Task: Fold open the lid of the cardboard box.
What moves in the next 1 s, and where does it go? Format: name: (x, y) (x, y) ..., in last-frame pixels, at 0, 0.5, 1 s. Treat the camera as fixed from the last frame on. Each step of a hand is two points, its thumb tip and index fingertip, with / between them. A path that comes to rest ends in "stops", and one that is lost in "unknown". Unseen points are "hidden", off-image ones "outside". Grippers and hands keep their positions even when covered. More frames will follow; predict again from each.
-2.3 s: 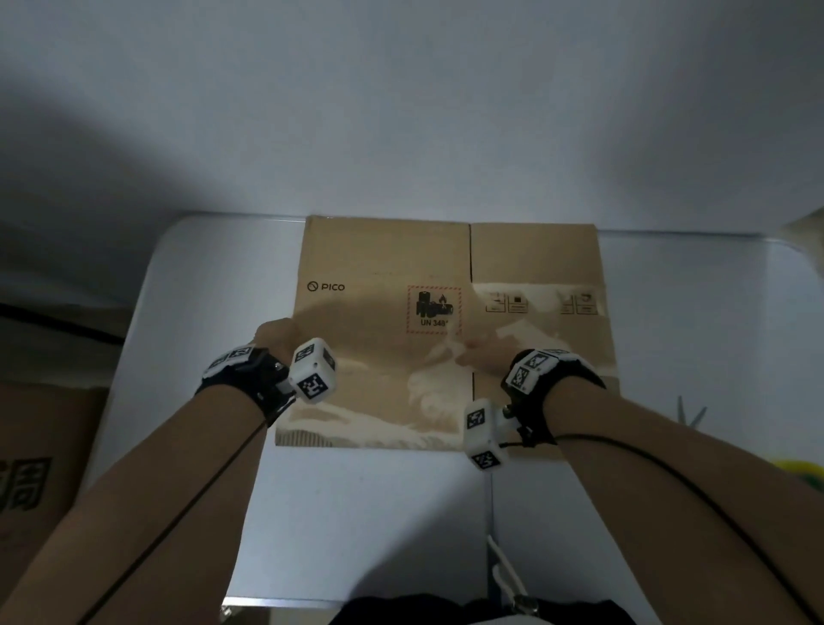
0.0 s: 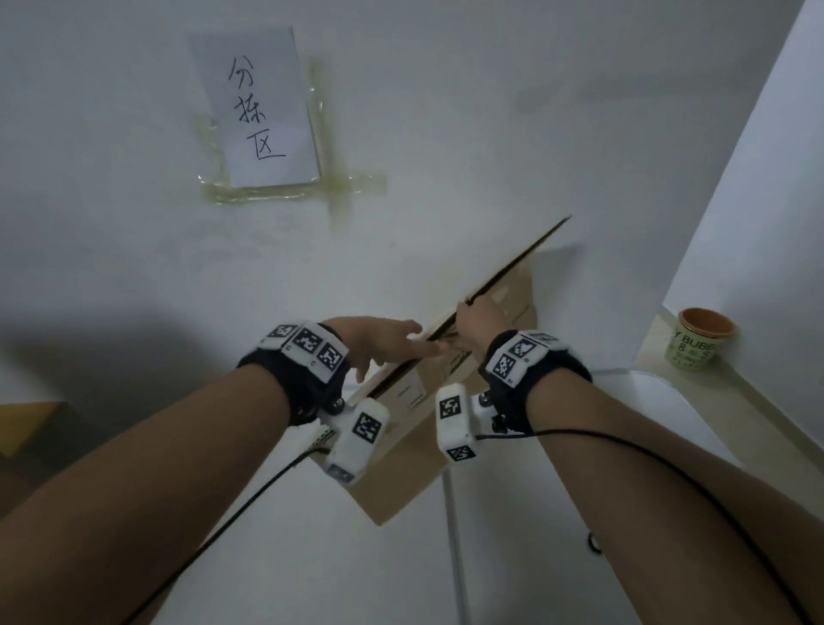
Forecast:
brown cardboard box: (431, 387) (428, 407) (429, 407)
left hand: (450, 344)/(422, 329) (366, 375)/(360, 381) (332, 353)/(330, 354)

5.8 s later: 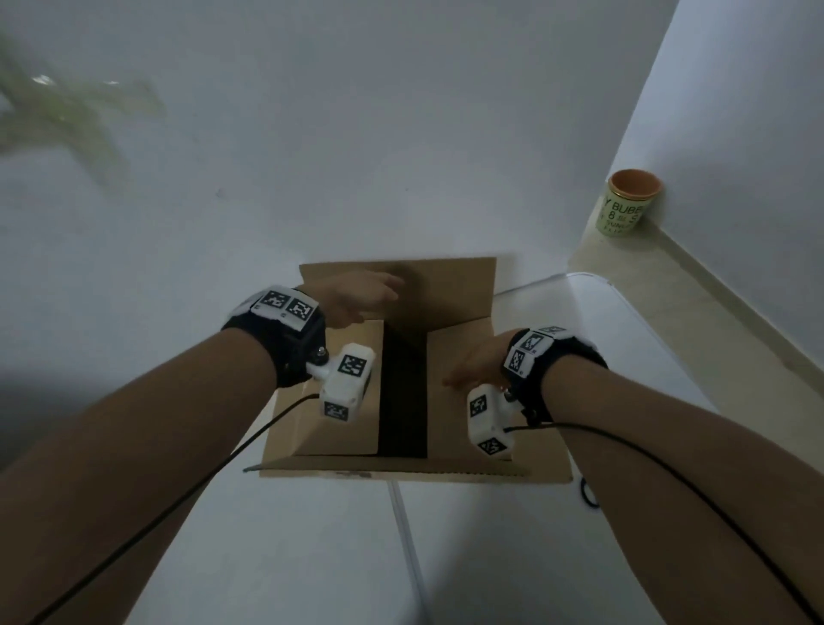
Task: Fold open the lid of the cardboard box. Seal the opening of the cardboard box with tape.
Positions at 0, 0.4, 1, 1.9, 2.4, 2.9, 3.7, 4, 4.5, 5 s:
brown cardboard box: (406, 380) (406, 396) (415, 403) (401, 398) (386, 413) (379, 413) (381, 409) (380, 409) (382, 409) (377, 418)
yellow tape roll: hidden hidden hidden (655, 485) (655, 485) (655, 485) (676, 478) (668, 477) (616, 390) (320, 432)
left hand: (393, 298)/(404, 286) (391, 368)/(401, 350) (356, 392)/(351, 378) (365, 418)/(317, 379) (328, 440)/(295, 412) (422, 407)/(421, 368) (426, 392)/(416, 354) (426, 384)/(417, 352) (421, 391)/(421, 356) (341, 404)/(355, 386)
right hand: (441, 383)/(459, 386) (454, 380)/(460, 376) (477, 339)/(473, 354) (454, 363)/(453, 352) (434, 403)/(439, 364) (451, 394)/(454, 365) (656, 477)/(651, 484) (626, 485)/(638, 483) (633, 355)/(615, 368) (359, 352)/(359, 356)

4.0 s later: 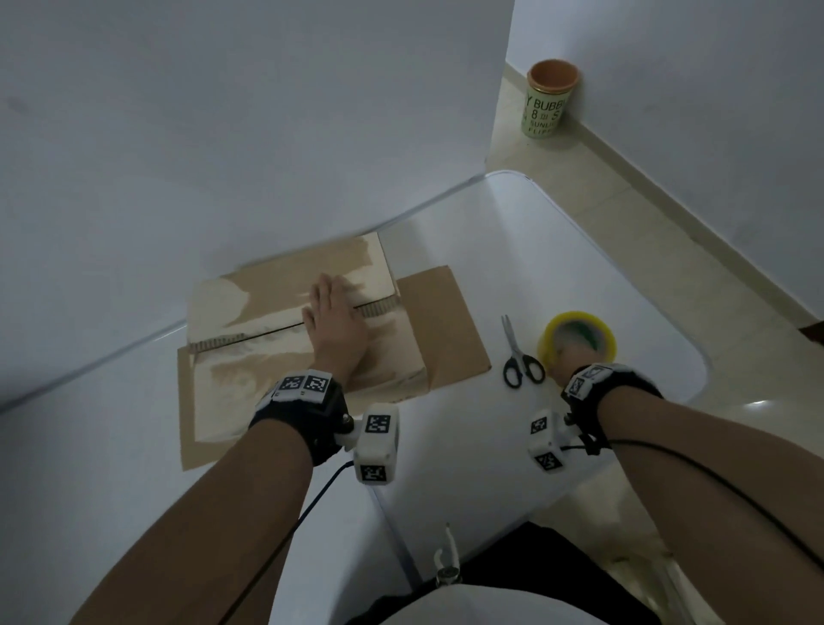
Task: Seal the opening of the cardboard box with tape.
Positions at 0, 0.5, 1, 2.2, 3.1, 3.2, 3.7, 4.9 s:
yellow tape roll: (578, 344) (513, 263) (144, 349) (82, 352) (93, 354) (90, 355) (78, 358) (32, 367)
left hand: (346, 306)/(332, 275) (343, 314)/(337, 279) (251, 340)/(261, 318) (201, 331)/(210, 333) (194, 338)/(200, 337) (193, 340)/(200, 339) (139, 344)/(149, 341) (174, 367)/(174, 371)
right hand: (550, 363)/(562, 360) (540, 236)/(526, 254) (250, 278)/(256, 285) (184, 297)/(228, 319) (172, 311)/(225, 309) (172, 311)/(226, 310) (178, 312)/(229, 309) (163, 320)/(206, 297)

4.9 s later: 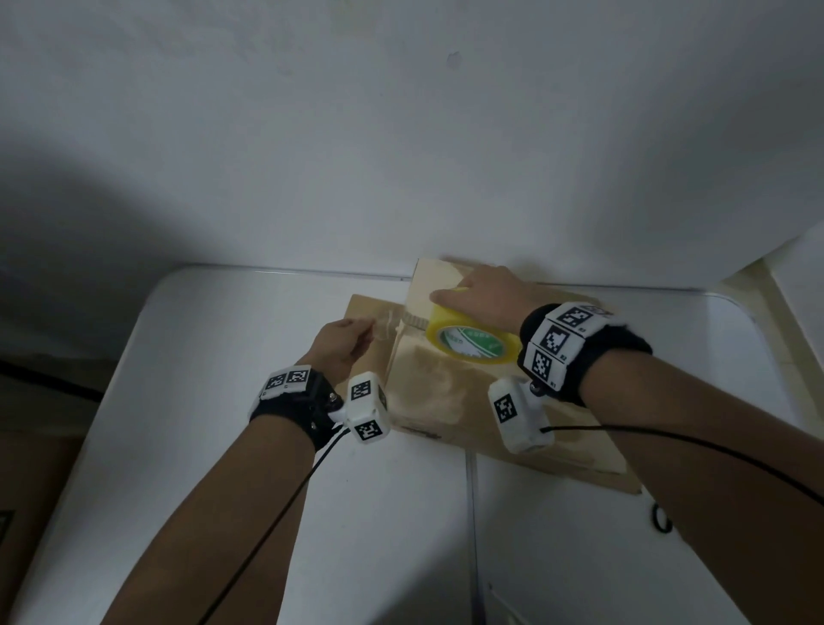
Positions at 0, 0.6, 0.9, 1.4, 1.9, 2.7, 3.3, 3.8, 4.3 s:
brown cardboard box: (496, 371) (496, 371) (496, 371) (492, 374) (503, 380) (509, 382) (512, 383) (487, 385) (432, 380)
yellow tape roll: (472, 334) (474, 334) (473, 335) (472, 338) (470, 340) (543, 358) (534, 356) (524, 369) (456, 360)
left hand: (371, 320)/(372, 325) (402, 359)/(406, 368) (406, 362)/(409, 332) (406, 326)/(405, 318) (430, 353)/(411, 312) (456, 362)/(414, 312) (495, 387)/(449, 332) (455, 394)/(412, 339) (383, 339)/(380, 309)
right hand: (435, 293)/(459, 285) (437, 292)/(461, 291) (437, 290)/(465, 315) (437, 295)/(461, 304) (428, 294)/(453, 306) (519, 317)/(531, 315) (526, 319)/(530, 336) (506, 318)/(520, 342) (440, 327)/(455, 342)

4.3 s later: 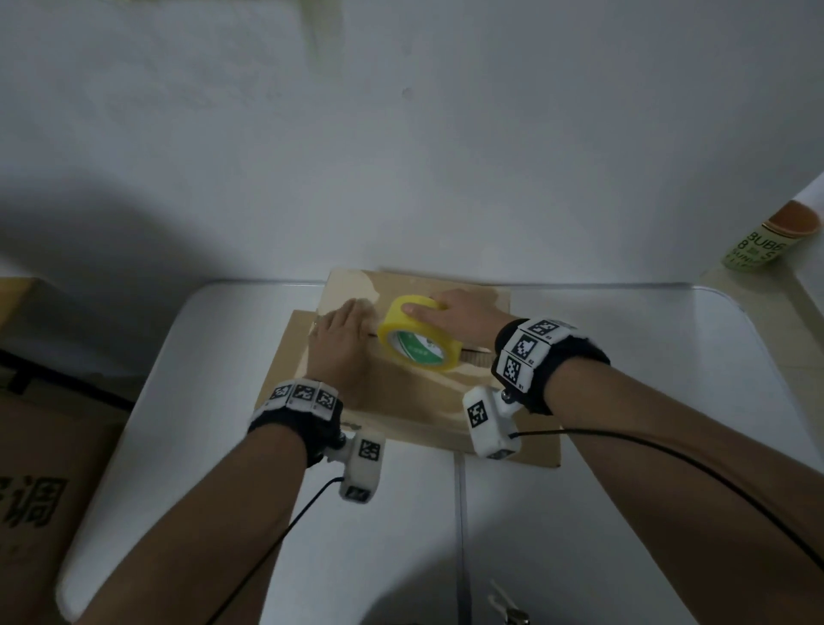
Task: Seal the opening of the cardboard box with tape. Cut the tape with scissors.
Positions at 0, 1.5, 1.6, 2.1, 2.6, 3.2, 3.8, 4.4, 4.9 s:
brown cardboard box: (412, 363) (420, 361) (419, 358) (426, 355) (426, 354) (427, 349) (433, 354) (442, 354) (442, 354)
yellow tape roll: (418, 334) (577, 352) (594, 353) (653, 384) (603, 377) (556, 367) (637, 378) stops
black-handled scissors: (653, 494) (653, 494) (653, 494) (653, 494) (653, 494) (653, 494) (653, 494) (660, 475) (639, 453)
left hand: (366, 327)/(366, 304) (451, 345)/(443, 311) (453, 346)/(444, 311) (458, 347)/(443, 310) (458, 347)/(443, 309) (459, 342)/(442, 306) (512, 354)/(509, 344) (510, 361)/(507, 345) (511, 361)/(509, 344)
right hand: (404, 306)/(424, 324) (508, 307)/(516, 333) (513, 316)/(523, 341) (557, 354)/(583, 369) (535, 361)/(566, 379) (515, 364)/(531, 371) (623, 406)/(623, 401) (659, 495)/(678, 499) (635, 465)/(651, 469)

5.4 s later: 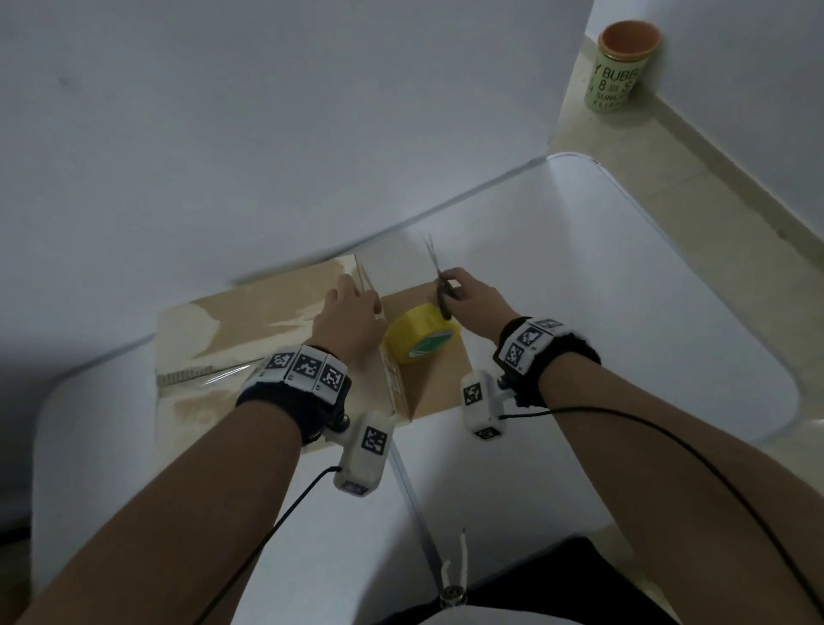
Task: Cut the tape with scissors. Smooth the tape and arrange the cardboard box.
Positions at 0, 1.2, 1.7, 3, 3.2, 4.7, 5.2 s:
black-handled scissors: (440, 278) (444, 290) (455, 283) (421, 367) (418, 362) (497, 358) hidden
right hand: (439, 294)/(438, 282) (447, 304)/(452, 292) (453, 302)/(455, 281) (409, 342)/(399, 366) (405, 341)/(400, 362) (495, 371)/(508, 353) unknown

